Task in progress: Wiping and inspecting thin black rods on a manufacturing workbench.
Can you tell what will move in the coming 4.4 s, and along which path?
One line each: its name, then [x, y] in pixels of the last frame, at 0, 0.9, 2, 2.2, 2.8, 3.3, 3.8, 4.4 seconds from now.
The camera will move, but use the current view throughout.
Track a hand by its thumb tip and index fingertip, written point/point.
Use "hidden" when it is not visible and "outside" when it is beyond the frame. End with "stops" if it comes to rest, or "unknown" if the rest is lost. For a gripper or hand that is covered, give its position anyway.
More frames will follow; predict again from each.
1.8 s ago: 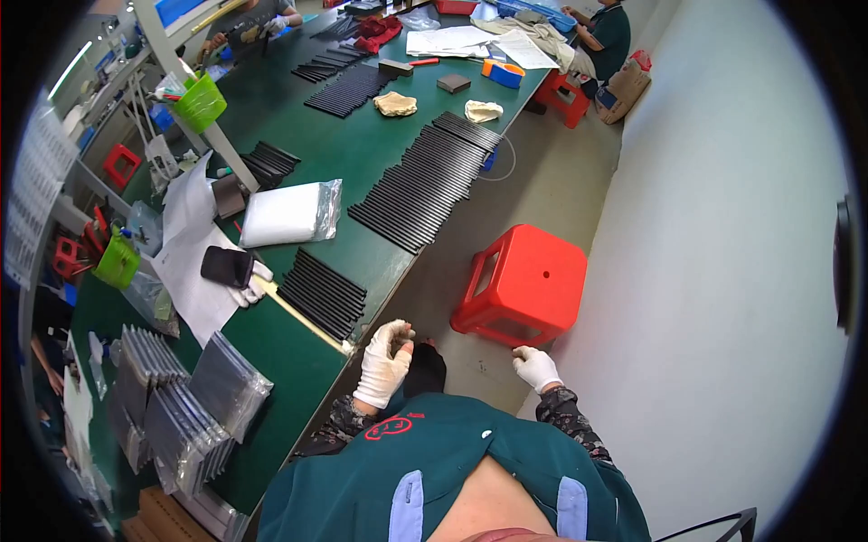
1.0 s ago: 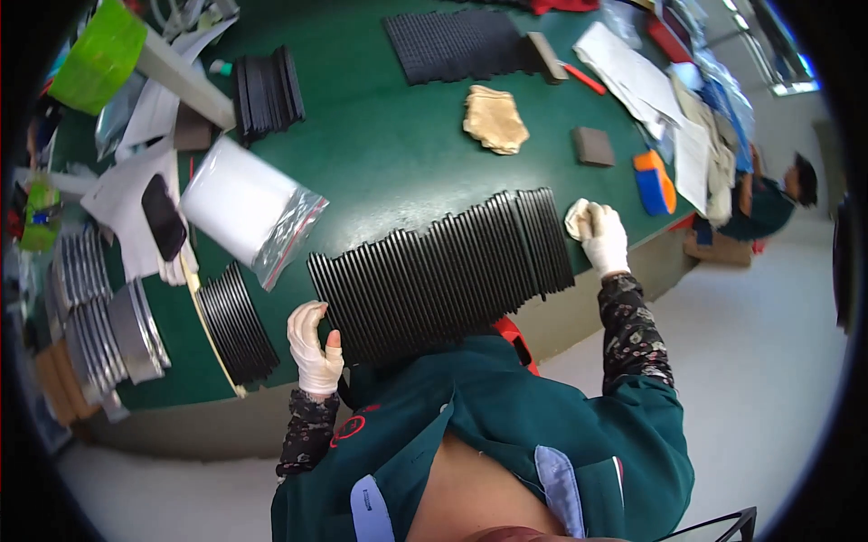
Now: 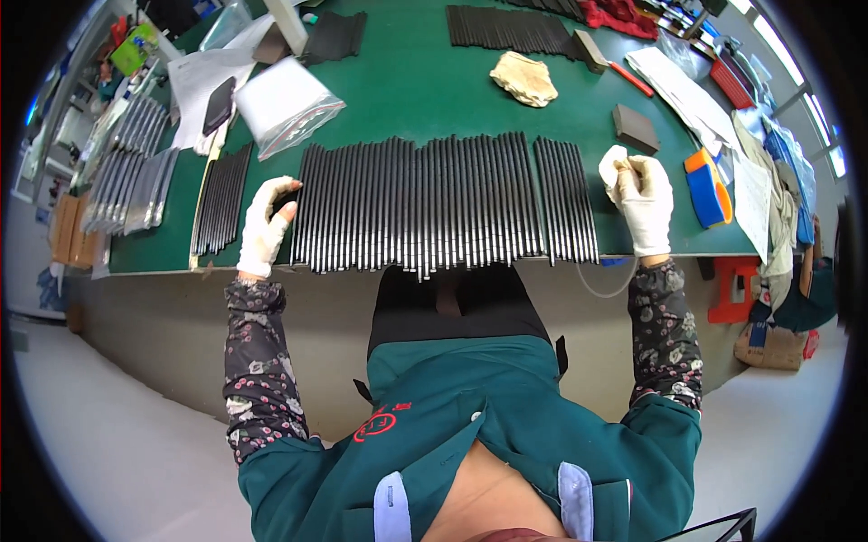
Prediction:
white wiping cloth: [614, 168] [421, 161] [330, 175] [310, 246] [330, 204] [419, 147] [372, 266] [354, 250]
long row of thin black rods: [437, 203] [437, 203] [437, 203] [437, 203] [411, 233] [425, 220] [419, 194] [419, 187]
left hand: [294, 204]/[292, 183] [307, 210]/[301, 190] [251, 200]/[281, 159] [248, 208]/[272, 164] [284, 203]/[298, 166] [337, 169]/[333, 136] [346, 183]/[347, 146] [344, 181]/[350, 147]
right hand: [621, 171]/[626, 164] [428, 172]/[417, 142] [344, 205]/[313, 180] [337, 256]/[294, 241] [357, 218]/[311, 189] [432, 141]/[410, 130] [385, 255]/[363, 246] [361, 235]/[343, 238]

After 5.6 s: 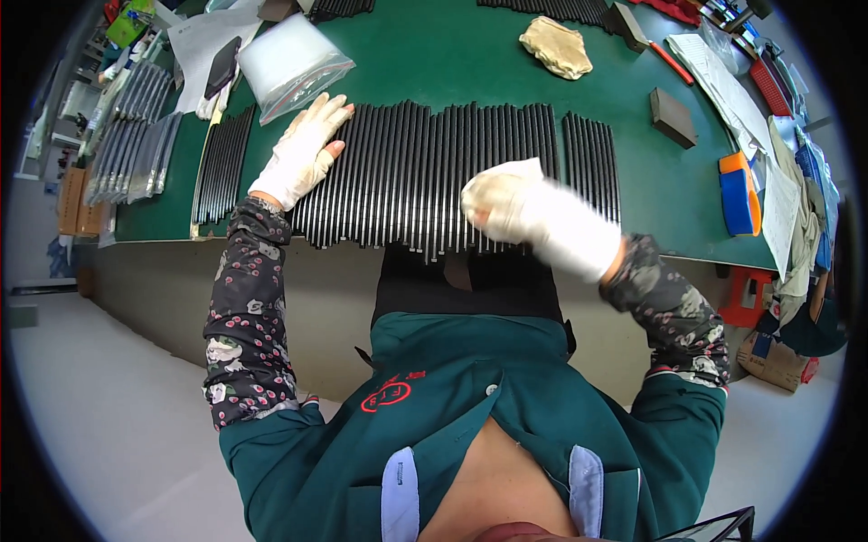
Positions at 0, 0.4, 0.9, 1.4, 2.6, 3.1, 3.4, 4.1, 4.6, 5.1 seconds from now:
white wiping cloth: [495, 186] [519, 184] [561, 301] [628, 208] [556, 234] [547, 288] [544, 236] [512, 306] [529, 211] [513, 247]
long row of thin black rods: [445, 176] [453, 176] [464, 195] [464, 197] [463, 199] [459, 193] [455, 191] [460, 193] [457, 200] [455, 201]
left hand: [339, 146]/[350, 107] [356, 123]/[359, 76] [533, 146]/[562, 111] [601, 183]/[620, 156] [594, 182]/[620, 158] [600, 184]/[623, 159] [605, 181]/[625, 147] [512, 150]/[532, 110] [512, 158]/[543, 125] [511, 157]/[540, 125]
right hand: [495, 221]/[482, 215] [512, 226]/[497, 209] [577, 299]/[553, 293] [638, 211]/[632, 198] [561, 277]/[544, 262] [557, 325]/[539, 309] [549, 258]/[539, 243] [515, 309]/[502, 294] [535, 280]/[510, 246] [529, 274]/[510, 267]

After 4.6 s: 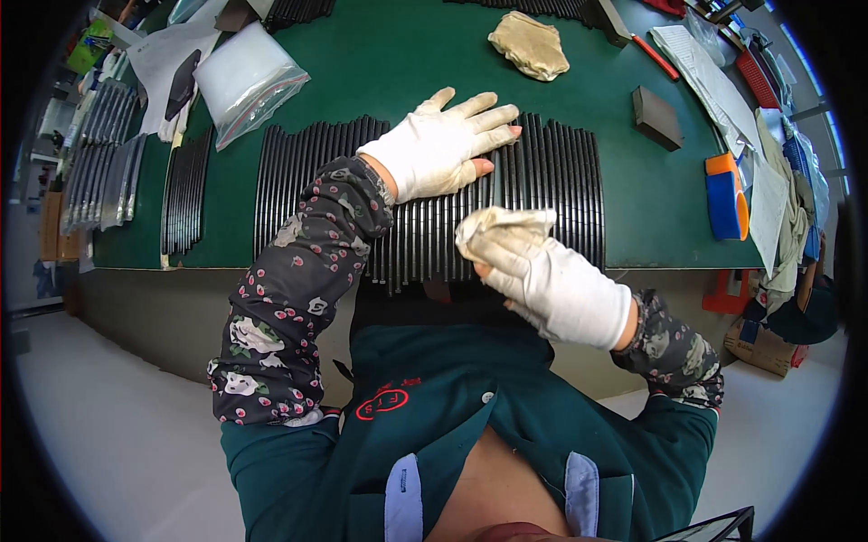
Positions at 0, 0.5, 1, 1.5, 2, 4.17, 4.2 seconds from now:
white wiping cloth: [499, 228] [482, 268] [498, 218] [437, 200] [420, 209] [585, 184] [582, 184]
long row of thin black rods: [427, 210] [425, 210] [421, 208] [415, 207] [406, 209] [439, 196] [442, 196]
left hand: [482, 166]/[515, 130] [481, 165]/[511, 129] [476, 145]/[506, 100] [439, 153]/[464, 111] [448, 150]/[467, 111] [507, 332]/[548, 266] [503, 332]/[544, 266]
right hand: [508, 299]/[480, 266] [500, 295]/[479, 291] [509, 225]/[500, 208] [455, 225]/[434, 217] [434, 218]/[412, 204] [598, 196]/[592, 178] [590, 197]/[583, 180]

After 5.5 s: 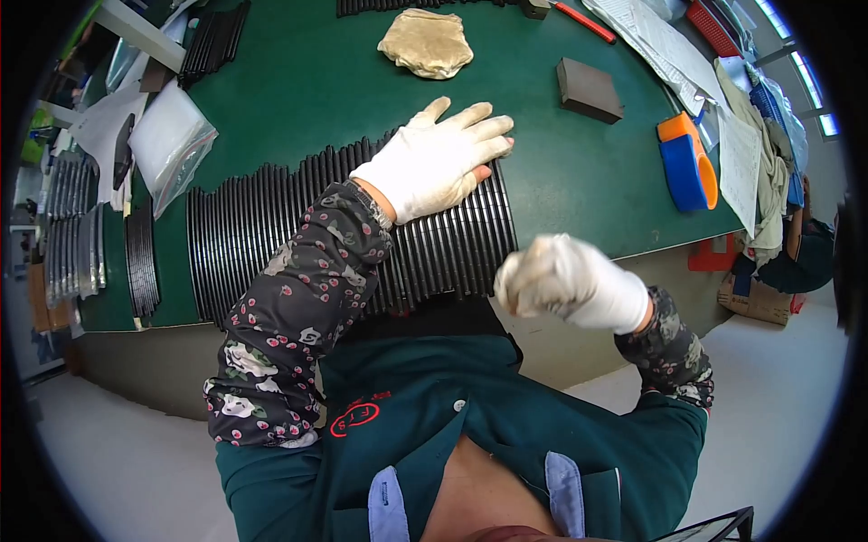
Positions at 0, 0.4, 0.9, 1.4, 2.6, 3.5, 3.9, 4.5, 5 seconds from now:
white wiping cloth: [515, 282] [486, 278] [466, 214] [559, 169] [537, 165] [503, 237] [507, 243] [481, 231] [502, 195]
left hand: [482, 168]/[506, 141] [480, 169]/[505, 138] [484, 166]/[514, 135] [480, 162]/[508, 134] [456, 160]/[481, 135] [474, 156]/[500, 131] [482, 157]/[505, 131] [483, 158]/[509, 129] [467, 143]/[497, 99]
right hand: [526, 322]/[519, 318] [505, 308]/[498, 307] [471, 244]/[468, 244] [567, 175]/[562, 169] [524, 173]/[529, 165] [502, 250]/[497, 243] [507, 259]/[500, 251] [489, 225]/[477, 217] [515, 188]/[508, 174]

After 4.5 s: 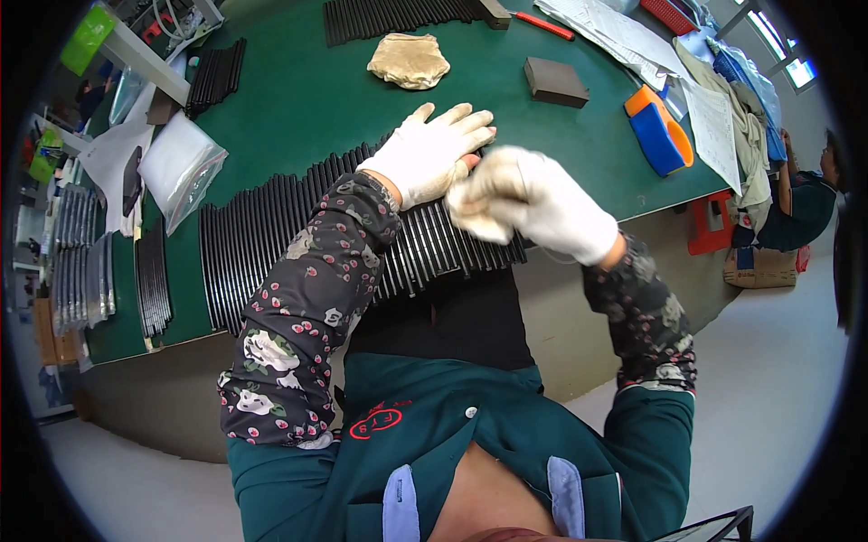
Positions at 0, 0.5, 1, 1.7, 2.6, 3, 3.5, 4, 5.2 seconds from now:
white wiping cloth: [475, 217] [488, 181] [433, 213] [436, 289] [463, 196] [440, 190] [456, 287] [567, 167] [453, 157]
left hand: [468, 160]/[488, 131] [452, 147]/[474, 104] [431, 159]/[450, 123] [438, 163]/[457, 122] [449, 156]/[472, 130] [443, 159]/[470, 127] [445, 160]/[475, 130] [473, 307]/[480, 213] [509, 320]/[530, 249]
right hand: [481, 211]/[469, 204] [499, 172]/[491, 162] [438, 210]/[427, 198] [436, 278]/[422, 272] [468, 190]/[460, 180] [443, 211]/[438, 204] [468, 307]/[457, 307] [574, 154]/[570, 142] [448, 164]/[455, 159]

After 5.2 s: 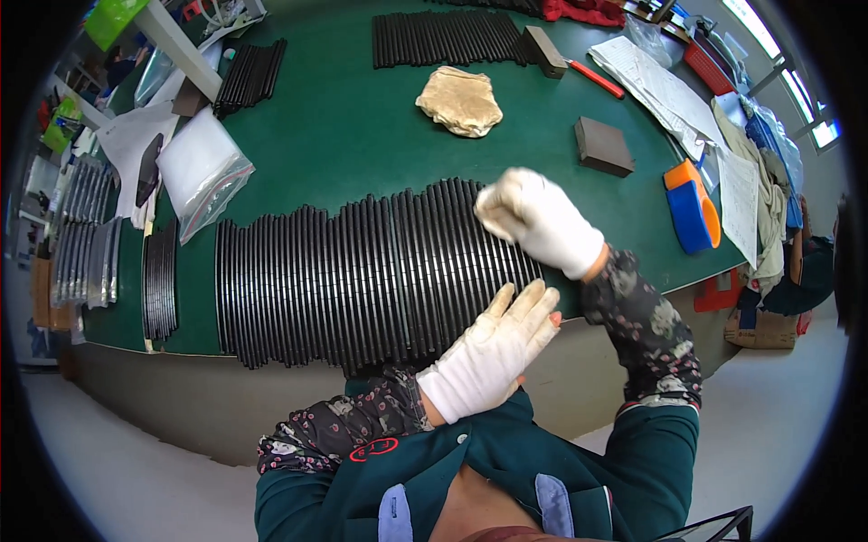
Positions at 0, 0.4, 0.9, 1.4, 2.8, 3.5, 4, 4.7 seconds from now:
white wiping cloth: [492, 213] [466, 214] [457, 293] [438, 208] [549, 158] stops
long row of thin black rods: [387, 275] [381, 276] [372, 280] [368, 281] [394, 269] stops
orange air blow gun: hidden hidden hidden hidden hidden [657, 346] [570, 400] [629, 383]
left hand: [520, 378]/[553, 314] [522, 379]/[557, 316] [522, 386]/[555, 320] [521, 378]/[556, 316] [407, 349]/[428, 309] [432, 364]/[460, 334] [572, 438]/[593, 354] [524, 240]/[550, 198]
right hand: [486, 219]/[494, 214] [465, 225]/[474, 221] [456, 310]/[457, 300] [434, 210]/[436, 200] [543, 231]/[540, 221] [653, 339]/[643, 330] [532, 416]/[547, 385] [601, 414]/[602, 403]

